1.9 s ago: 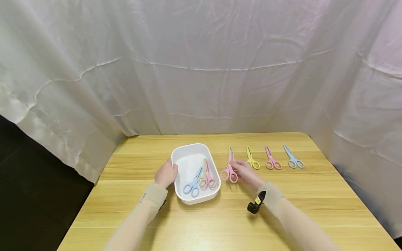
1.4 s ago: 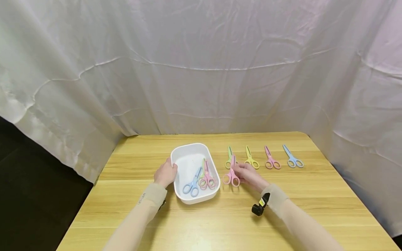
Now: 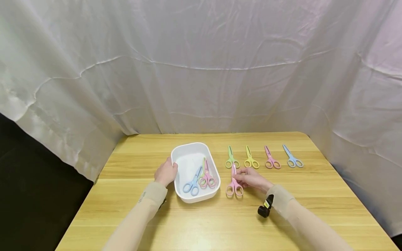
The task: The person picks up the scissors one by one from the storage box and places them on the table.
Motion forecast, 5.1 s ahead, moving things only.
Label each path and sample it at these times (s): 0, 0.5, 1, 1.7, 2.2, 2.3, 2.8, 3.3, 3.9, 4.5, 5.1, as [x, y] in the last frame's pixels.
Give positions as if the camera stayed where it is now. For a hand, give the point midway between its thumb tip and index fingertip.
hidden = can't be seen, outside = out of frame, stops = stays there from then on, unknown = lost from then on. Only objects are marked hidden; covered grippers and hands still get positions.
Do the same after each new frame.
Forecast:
pink scissors: [234, 185] [235, 186] [236, 189] [236, 192] [236, 193] stops
right hand: [234, 178] [235, 180] [235, 183] [235, 186] [236, 187] [236, 187] [236, 188] [236, 188] [237, 190] [236, 188] [233, 182]

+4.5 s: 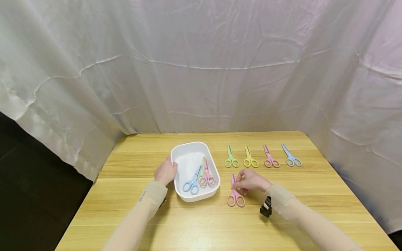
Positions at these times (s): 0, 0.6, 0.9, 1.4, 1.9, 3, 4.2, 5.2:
right hand: [236, 186] [232, 181] [230, 180] [226, 177] [222, 172] [205, 173] [197, 182] [195, 183]

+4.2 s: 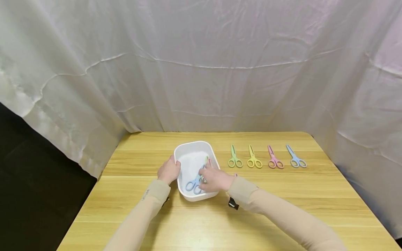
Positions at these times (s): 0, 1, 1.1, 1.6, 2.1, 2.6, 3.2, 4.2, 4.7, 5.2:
pink scissors: [209, 166] [209, 166] [209, 166] [203, 166] [198, 167] stops
right hand: [200, 182] [198, 182] [198, 181] [195, 178] [192, 174] [192, 167] [195, 164] [197, 168] stops

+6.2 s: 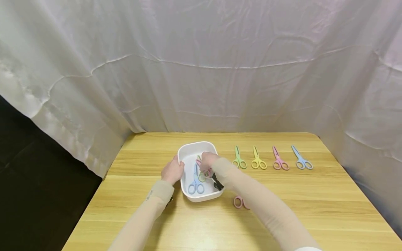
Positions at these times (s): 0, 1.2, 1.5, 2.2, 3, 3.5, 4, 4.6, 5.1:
pink scissors: [203, 167] [205, 163] [205, 161] [205, 158] [207, 156] [211, 157] [219, 158] [226, 161] [230, 163]
right hand: [205, 168] [203, 165] [204, 163] [203, 160] [204, 156] [207, 155] [215, 155] [223, 158] [227, 160]

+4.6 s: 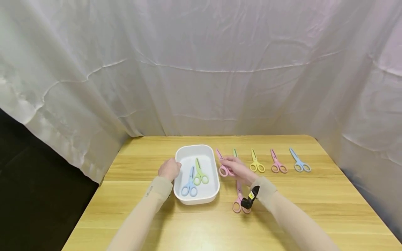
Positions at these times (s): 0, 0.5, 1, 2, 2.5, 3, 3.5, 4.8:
pink scissors: [224, 165] [228, 167] [234, 169] [244, 174] [251, 177] [256, 181] [259, 183] [263, 193]
right hand: [221, 162] [225, 164] [230, 166] [241, 171] [247, 174] [253, 177] [257, 177] [262, 188]

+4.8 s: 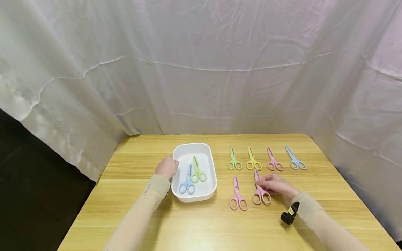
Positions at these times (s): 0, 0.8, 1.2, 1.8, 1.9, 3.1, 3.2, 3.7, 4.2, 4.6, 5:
right hand: [258, 185] [261, 187] [263, 188] [261, 187] [261, 187] [259, 183] [258, 182] [250, 177] [242, 174] [234, 173] [225, 172]

